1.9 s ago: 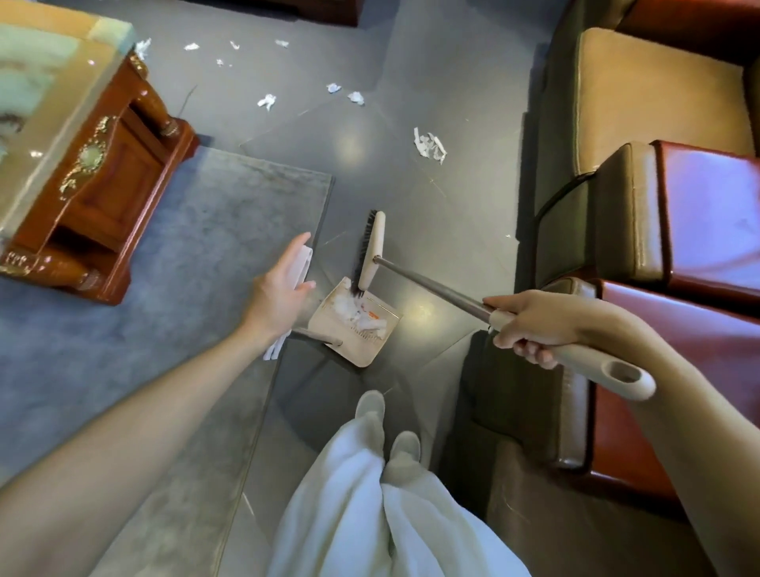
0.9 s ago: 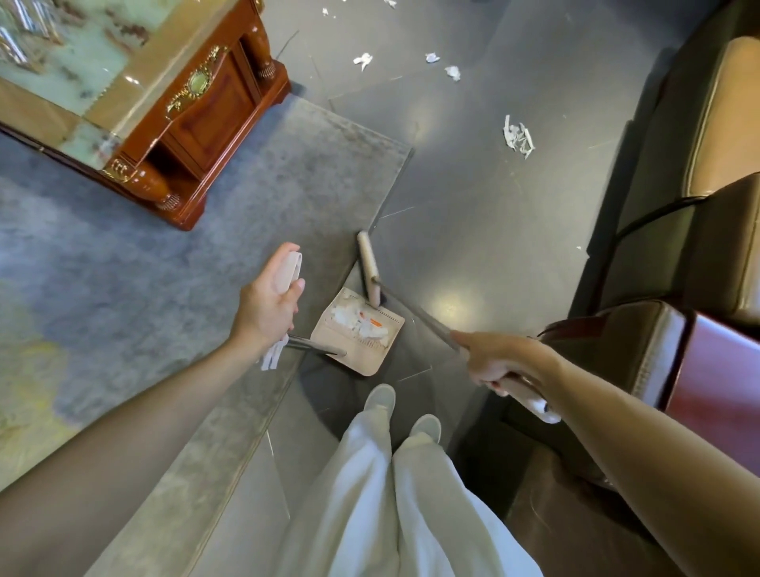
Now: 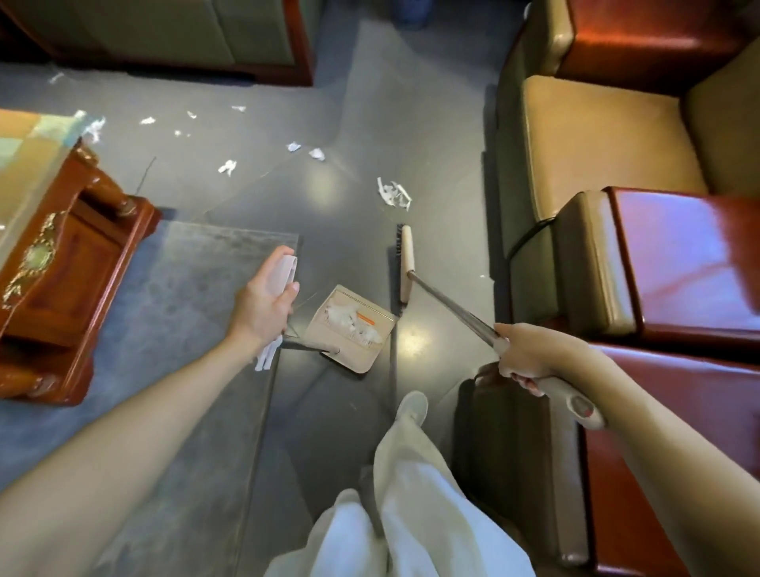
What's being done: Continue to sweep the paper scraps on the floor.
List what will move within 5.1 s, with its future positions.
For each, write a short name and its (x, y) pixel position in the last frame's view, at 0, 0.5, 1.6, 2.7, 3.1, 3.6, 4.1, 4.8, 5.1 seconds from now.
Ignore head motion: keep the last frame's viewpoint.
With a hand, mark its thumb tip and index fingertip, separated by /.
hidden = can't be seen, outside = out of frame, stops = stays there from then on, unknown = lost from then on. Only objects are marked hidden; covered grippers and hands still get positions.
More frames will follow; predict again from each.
long-handled broom: (461, 312) (547, 229) (477, 123) (452, 46) outside outside outside outside outside
beige long-handled dustpan: (349, 330) (431, 211) (398, 137) (407, 48) (360, 18) outside outside outside outside
white paper scrap: (227, 168) (227, 168) (227, 168) (227, 168) (227, 168) (227, 168) (227, 168) (227, 168) (212, 1)
left hand: (288, 286)/(293, 256) (376, 158)/(389, 129) (366, 84)/(377, 58) (352, 27)/outside outside outside outside outside outside
right hand: (504, 371)/(484, 330) (569, 265)/(566, 259) (509, 152)/(502, 149) (513, 48)/(479, 54) outside outside outside outside outside

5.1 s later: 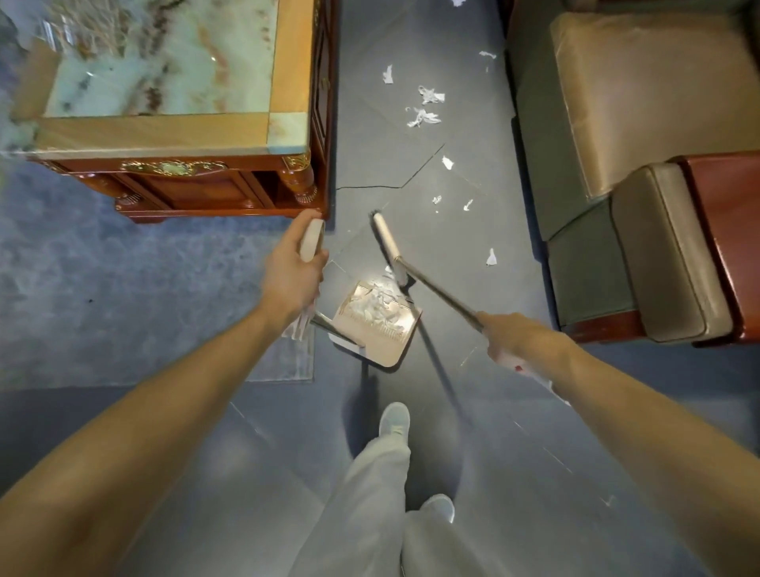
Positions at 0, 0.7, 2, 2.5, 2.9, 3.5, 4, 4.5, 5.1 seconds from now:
long-handled broom: (449, 299) (530, 283) (625, 174) (546, 86) (540, 111) (591, 90) (537, 118) outside outside
beige long-handled dustpan: (373, 324) (411, 275) (536, 198) (489, 117) (477, 96) (499, 95) (485, 98) (477, 8) outside
left hand: (323, 247)/(325, 214) (378, 210)/(376, 173) (484, 127)/(487, 92) (441, 54)/(442, 23) (442, 41)/(448, 6) (443, 49)/(455, 10) (456, 41)/(460, 10) outside outside
right hand: (505, 347)/(483, 325) (620, 357)/(569, 302) (715, 219)/(655, 190) (601, 106)/(577, 103) (642, 118)/(573, 115) (675, 106)/(624, 96) (624, 131)/(569, 129) outside outside

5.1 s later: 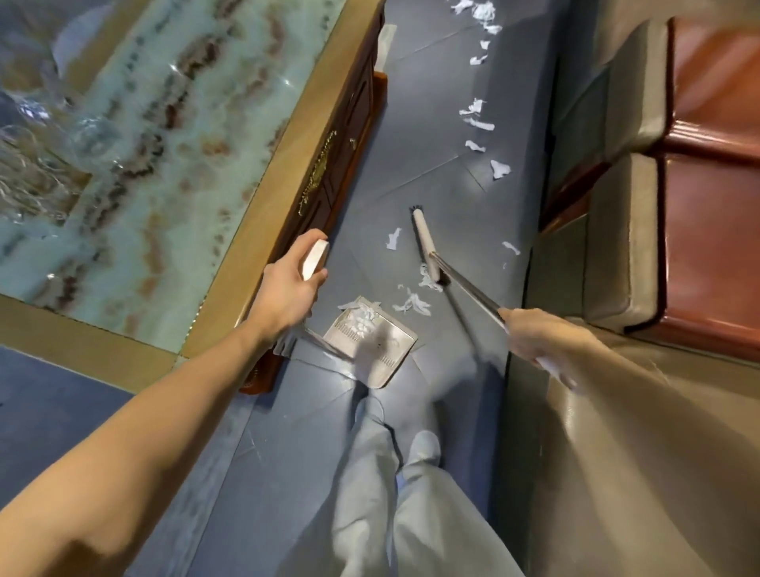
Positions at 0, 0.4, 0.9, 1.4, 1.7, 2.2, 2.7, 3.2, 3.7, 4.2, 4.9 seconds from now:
long-handled broom: (475, 293) (425, 321) (448, 230) (385, 248) (366, 290) (411, 288) (554, 192) (583, 187) (545, 180) (592, 81) (598, 29)
beige long-handled dustpan: (368, 343) (345, 308) (328, 265) (280, 287) (270, 311) (304, 275) (433, 186) (489, 152) (479, 135) (487, 68) (537, 14)
white paper scrap: (393, 239) (393, 239) (393, 239) (314, 267) (302, 277) hidden hidden hidden hidden hidden hidden
left hand: (322, 269)/(325, 233) (313, 240)/(321, 209) (286, 221)/(288, 185) (220, 250)/(216, 212) (214, 262)/(211, 226) (260, 230)/(262, 194) (395, 130)/(403, 101) (479, 93)/(496, 73) (490, 78)/(509, 59) (487, 18)/outside outside
right hand: (516, 351)/(505, 331) (487, 375)/(459, 335) (498, 274)/(474, 250) (443, 277)/(419, 264) (409, 326)/(399, 308) (472, 325)/(448, 298) (628, 243)/(590, 203) (622, 228)/(608, 204) (596, 217)/(577, 215) (629, 108)/(610, 102) (652, 39)/(619, 42)

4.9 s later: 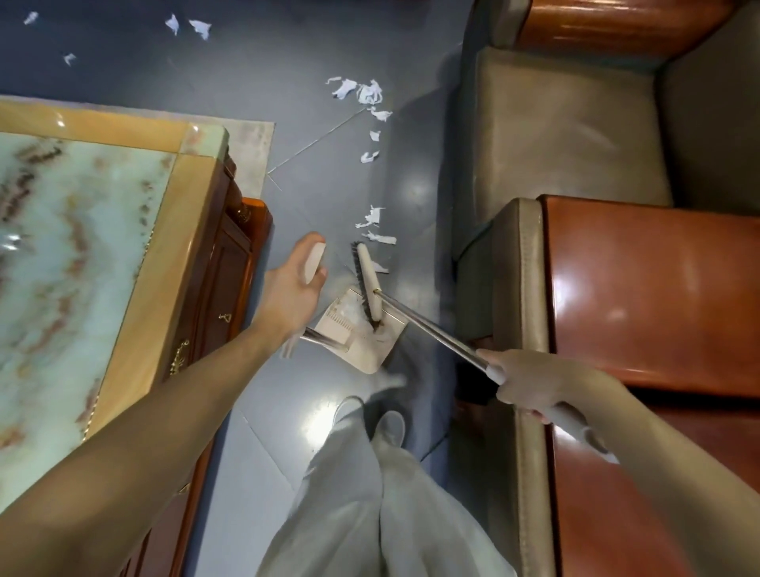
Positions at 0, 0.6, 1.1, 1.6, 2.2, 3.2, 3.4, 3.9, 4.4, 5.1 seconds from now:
long-handled broom: (442, 337) (434, 194) (429, 215) (452, 107) (423, 31) outside outside outside outside outside
beige long-handled dustpan: (359, 331) (350, 251) (337, 215) (359, 132) (358, 51) outside outside outside outside outside
left hand: (322, 263)/(322, 238) (313, 196)/(310, 173) (303, 147)/(305, 126) (310, 82)/(307, 61) outside outside outside outside outside outside
right hand: (505, 388)/(472, 347) (481, 235)/(474, 229) (498, 234)/(472, 216) (526, 115)/(502, 105) (462, 34)/(452, 40) outside outside outside outside outside

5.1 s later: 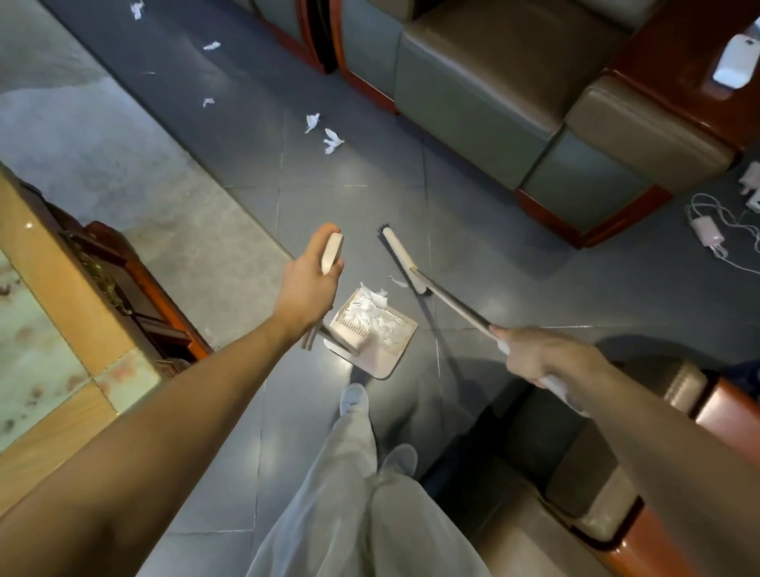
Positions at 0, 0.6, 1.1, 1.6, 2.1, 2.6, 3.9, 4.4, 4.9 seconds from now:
long-handled broom: (463, 309) (405, 212) (385, 24) outside outside (363, 1) outside outside outside
beige long-handled dustpan: (369, 332) (317, 210) (304, 66) (303, 4) outside (309, 8) (263, 4) (261, 14) outside
white paper scrap: (312, 123) (312, 123) (312, 123) (312, 123) outside hidden hidden hidden hidden
left hand: (339, 254)/(340, 225) (278, 153)/(280, 129) (262, 29)/(254, 6) outside outside outside outside outside outside
right hand: (519, 356)/(489, 316) (481, 243)/(444, 215) (443, 34)/(415, 24) outside outside outside outside outside outside

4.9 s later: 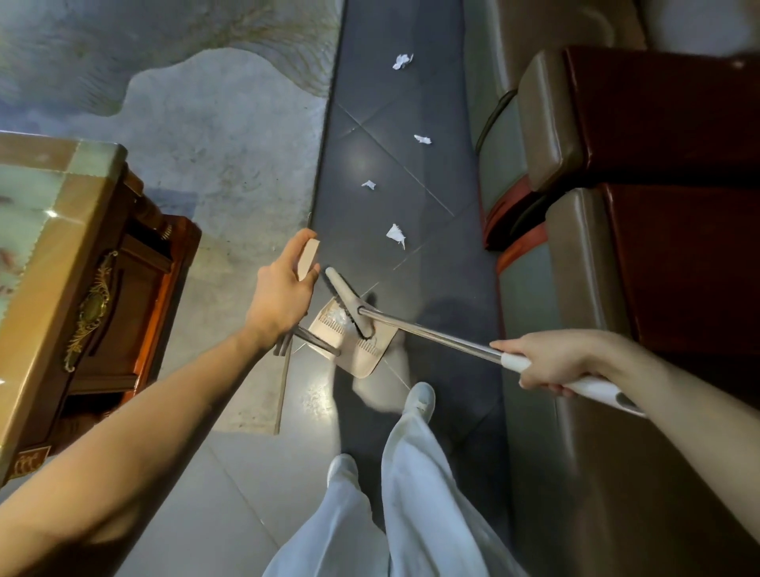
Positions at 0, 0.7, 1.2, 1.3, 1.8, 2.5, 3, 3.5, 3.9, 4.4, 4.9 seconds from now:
long-handled broom: (439, 338) (484, 224) (482, 235) (481, 240) (465, 194) (432, 75) (452, 62) outside outside outside outside
beige long-handled dustpan: (353, 337) (405, 253) (414, 233) (408, 232) (372, 190) (381, 89) (394, 47) outside outside outside outside
small white paper scrap: (369, 184) (369, 184) (369, 184) (369, 184) (369, 184) (387, 70) hidden hidden hidden hidden hidden
left hand: (315, 260)/(315, 231) (366, 182)/(358, 152) (372, 157)/(364, 128) (372, 158)/(363, 130) (342, 126)/(331, 97) (338, 30)/(330, 6) outside outside outside outside outside
right hand: (525, 377)/(488, 336) (526, 262)/(512, 235) (528, 281)/(511, 247) (539, 284)/(512, 250) (556, 225)/(507, 196) (483, 96)/(453, 87) (512, 77)/(478, 68) (531, 5)/(508, 1) (498, 8)/(478, 10) outside outside

